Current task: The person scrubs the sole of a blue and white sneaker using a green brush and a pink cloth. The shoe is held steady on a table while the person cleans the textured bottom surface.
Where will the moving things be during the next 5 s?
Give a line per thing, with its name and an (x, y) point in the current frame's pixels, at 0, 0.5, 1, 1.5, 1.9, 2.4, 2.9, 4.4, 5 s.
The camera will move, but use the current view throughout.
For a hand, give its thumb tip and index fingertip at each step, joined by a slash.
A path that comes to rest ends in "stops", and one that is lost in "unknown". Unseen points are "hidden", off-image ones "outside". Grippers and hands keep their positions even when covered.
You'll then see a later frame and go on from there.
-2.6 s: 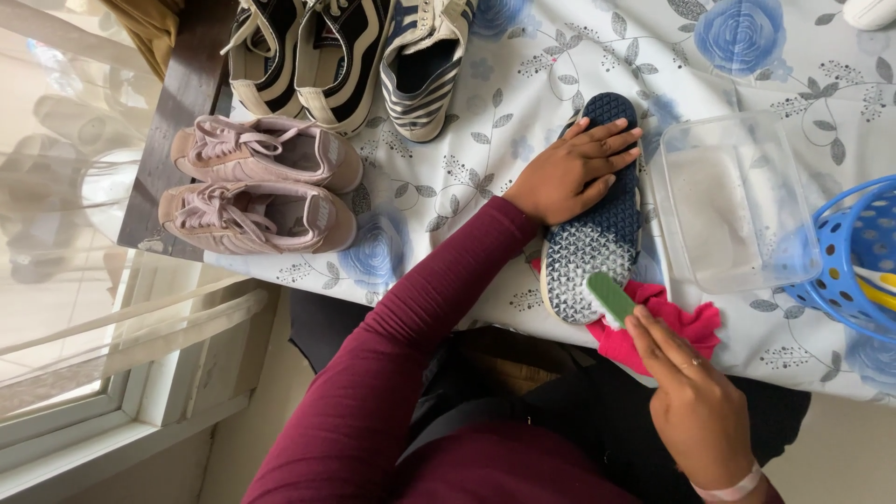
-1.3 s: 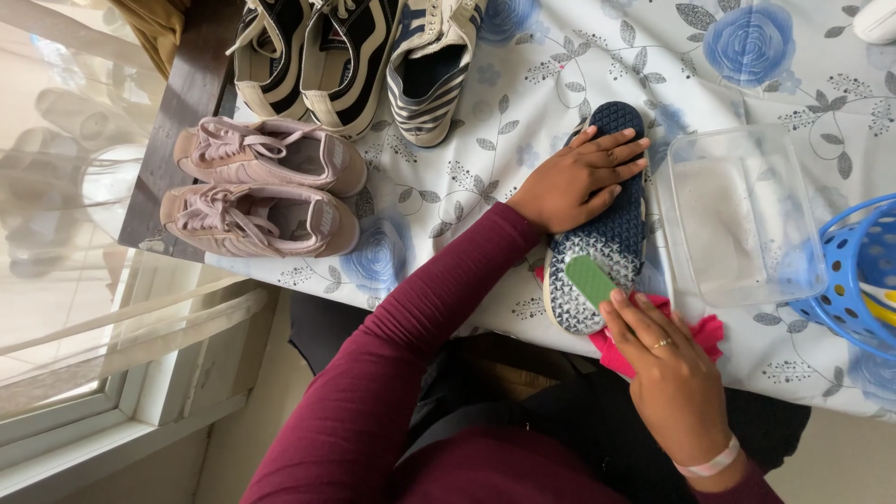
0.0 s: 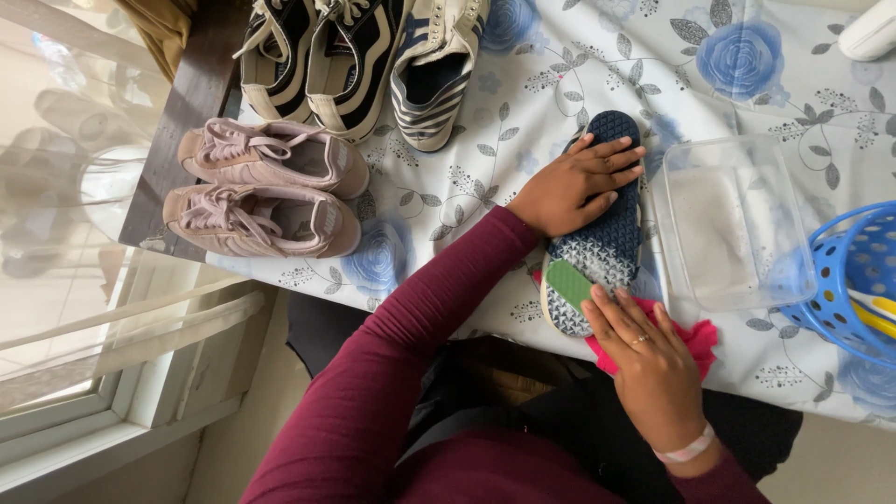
green scrub brush with white bristles: (587, 301) (612, 275) (597, 316) (626, 293) (630, 307) (606, 311) (589, 296) (604, 295) (622, 360)
right hand: (635, 349)/(584, 305) (665, 318)/(612, 277) (650, 363)/(594, 325) (669, 342)/(628, 300) (684, 360)/(633, 314) (651, 371)/(604, 322) (639, 358)/(588, 305) (644, 357)/(601, 307) (669, 408)/(629, 356)

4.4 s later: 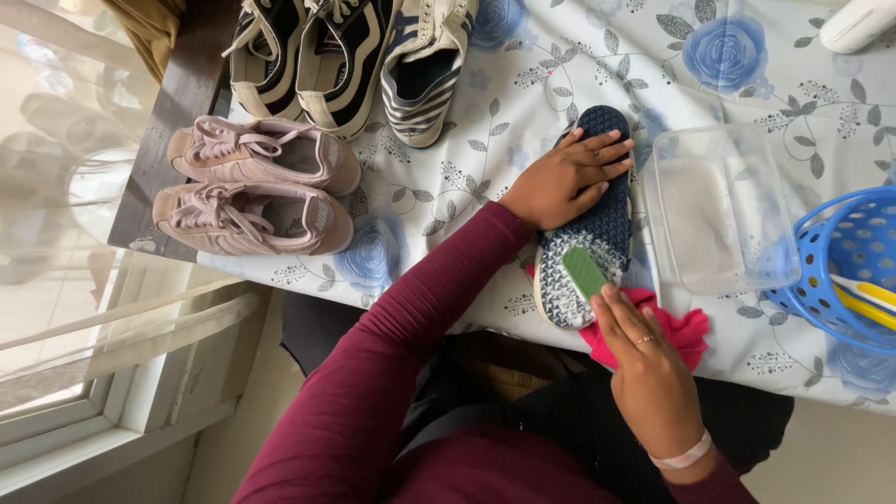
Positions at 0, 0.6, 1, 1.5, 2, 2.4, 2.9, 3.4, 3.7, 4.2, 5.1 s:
green scrub brush with white bristles: (596, 288) (616, 352) (724, 301) (727, 232) (719, 221) (700, 214) (690, 216) (686, 217) (694, 212) (693, 207) (723, 208)
left hand: (603, 187)/(632, 163) (604, 187)/(634, 163) (608, 186)/(631, 166) (630, 225)/(662, 195) (630, 225)/(661, 191) (631, 225)/(660, 188) (636, 224)/(661, 187) (636, 222)/(661, 186) (635, 222)/(661, 185) (633, 220)/(660, 182) (624, 220)/(656, 178)
right hand: (637, 349)/(594, 300) (663, 398)/(623, 347) (727, 357)/(739, 297) (742, 276)/(726, 235) (726, 269)/(713, 223) (706, 266)/(696, 217) (695, 255)/(687, 220) (690, 256)/(680, 235) (705, 254)/(693, 213) (694, 244)/(689, 211) (737, 241)/(721, 228)

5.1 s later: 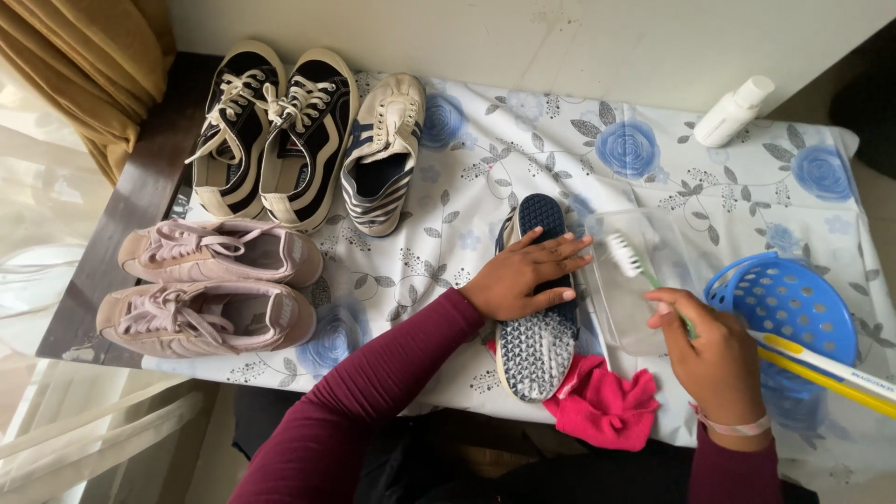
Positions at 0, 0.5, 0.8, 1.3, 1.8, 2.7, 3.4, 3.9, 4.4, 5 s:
green scrub brush with white bristles: (650, 281) (648, 285) (649, 289) (667, 294) (677, 292) (657, 299) (660, 300) (645, 304) (635, 306) (658, 303)
right hand: (666, 309)/(651, 298) (654, 315)/(641, 303) (656, 323)/(643, 311) (655, 329)/(653, 314) (671, 319)/(669, 312) (650, 332)/(646, 319) (665, 325)/(654, 315) (651, 335)/(639, 319) (637, 341)/(631, 326) (667, 330)/(655, 319)

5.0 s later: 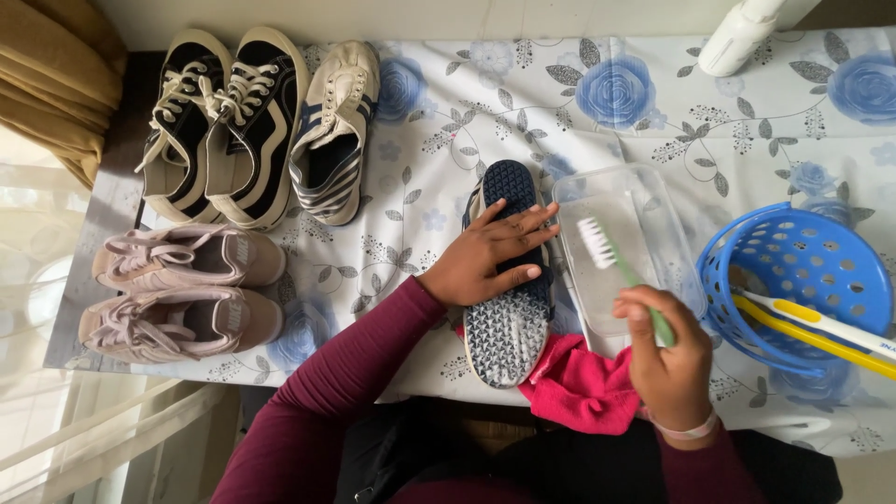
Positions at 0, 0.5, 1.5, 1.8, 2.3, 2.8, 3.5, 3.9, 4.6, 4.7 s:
green scrub brush with white bristles: (626, 277) (557, 333) (558, 344) (545, 346) (533, 311) (529, 304) (512, 331) (509, 326) (515, 332) (523, 306)
left hand: (535, 273)/(557, 227) (524, 251)/(542, 215) stops
right hand: (635, 309)/(624, 296) (601, 365)/(597, 377) (576, 381)/(569, 345) (570, 379)/(556, 361) (584, 348)/(527, 315) (581, 338)/(523, 307) (555, 356)/(503, 334) (557, 352)/(503, 326) (561, 357)/(507, 329) (568, 340)/(517, 309)

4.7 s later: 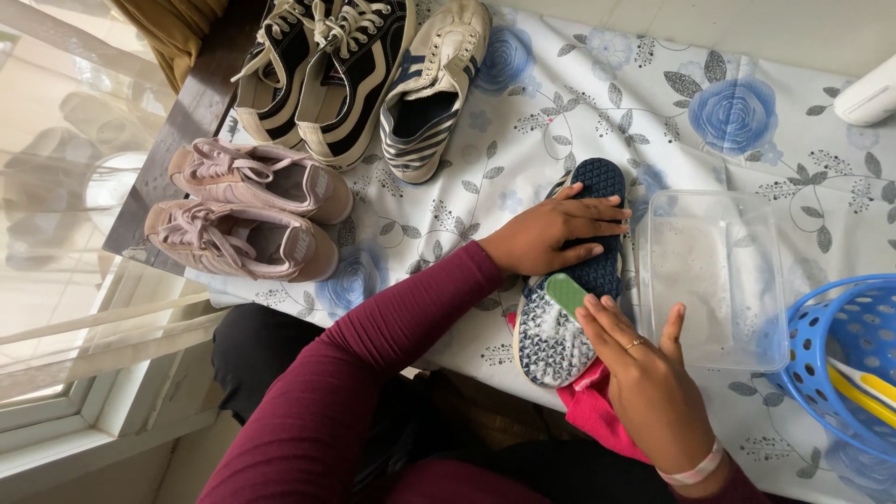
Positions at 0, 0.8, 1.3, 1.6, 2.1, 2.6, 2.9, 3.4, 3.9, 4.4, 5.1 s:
green scrub brush with white bristles: (585, 311) (565, 332) (569, 325) (583, 306) (565, 341) (579, 324) (572, 338) (575, 329) (582, 318) (577, 325) (573, 335)
right hand: (623, 357)/(581, 312) (609, 365)/(561, 328) (618, 362)/(564, 315) (622, 358)/(581, 304) (609, 390)/(558, 342) (620, 378)/(574, 323) (620, 387)/(567, 334) (618, 370)/(567, 325) (625, 368)/(578, 317) (623, 374)/(572, 323) (626, 381)/(569, 331)

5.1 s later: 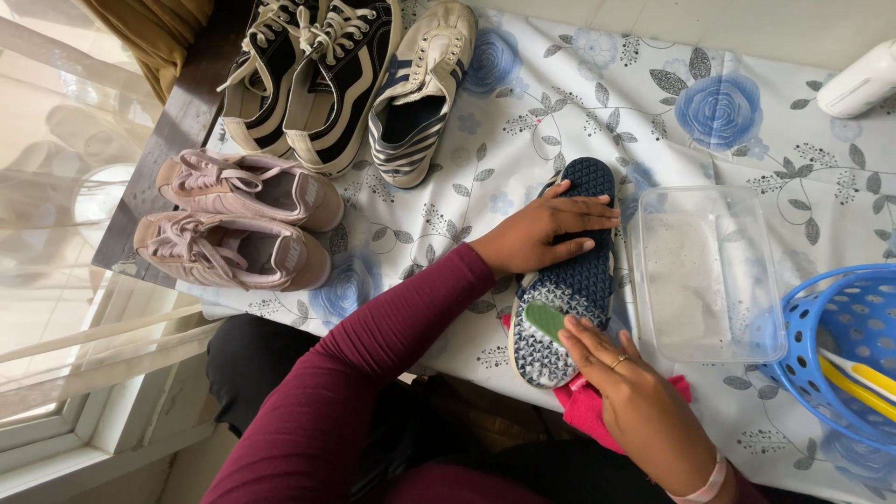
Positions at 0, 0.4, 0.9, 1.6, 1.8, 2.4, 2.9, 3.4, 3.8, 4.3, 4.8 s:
green scrub brush with white bristles: (567, 336) (559, 345) (564, 345) (572, 316) (553, 341) (562, 328) (560, 331) (558, 332) (569, 319) (560, 326) (571, 318)
right hand: (621, 380)/(562, 332) (605, 383)/(554, 342) (613, 386)/(558, 344) (610, 360)/(568, 312) (598, 374)/(547, 339) (609, 366)/(557, 323) (607, 364)/(555, 324) (604, 368)/(552, 330) (615, 359)/(563, 312) (599, 360)/(554, 318) (612, 358)/(567, 311)

